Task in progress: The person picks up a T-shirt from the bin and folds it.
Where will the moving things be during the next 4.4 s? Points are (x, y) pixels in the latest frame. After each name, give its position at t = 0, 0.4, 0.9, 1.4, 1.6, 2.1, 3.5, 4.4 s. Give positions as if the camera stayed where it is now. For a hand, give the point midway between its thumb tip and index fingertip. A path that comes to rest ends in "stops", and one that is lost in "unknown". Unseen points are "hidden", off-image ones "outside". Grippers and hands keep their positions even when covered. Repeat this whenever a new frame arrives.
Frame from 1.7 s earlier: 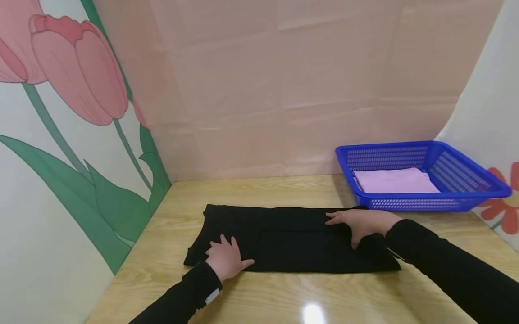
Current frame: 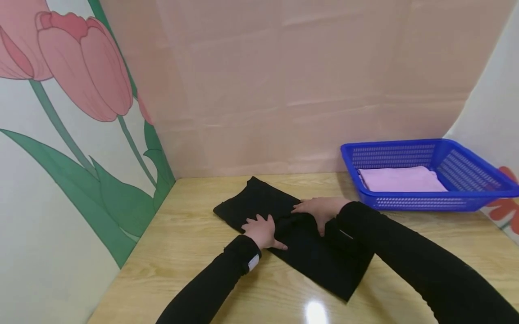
left hand: (291, 231) (293, 227) (292, 221) (289, 210) (288, 208) (287, 228) (277, 265) (270, 258)
right hand: (319, 224) (322, 229) (317, 235) (315, 226) (315, 224) (325, 232) (346, 263) (373, 247)

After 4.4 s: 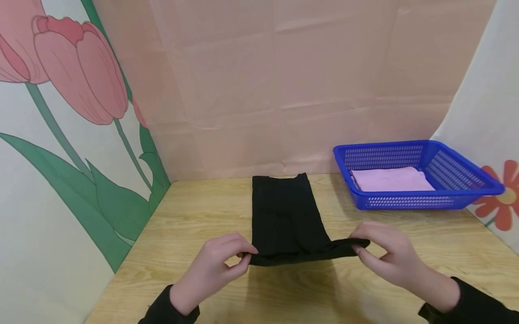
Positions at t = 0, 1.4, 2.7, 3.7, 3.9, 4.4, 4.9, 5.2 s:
black T-shirt: (288, 223) (288, 225) (287, 221) (295, 235) stops
left hand: (266, 257) (271, 207) (271, 251) (269, 210) (270, 207) (271, 211) (269, 214) (287, 236)
right hand: (365, 243) (325, 204) (343, 246) (337, 199) (330, 200) (327, 207) (326, 210) (326, 228)

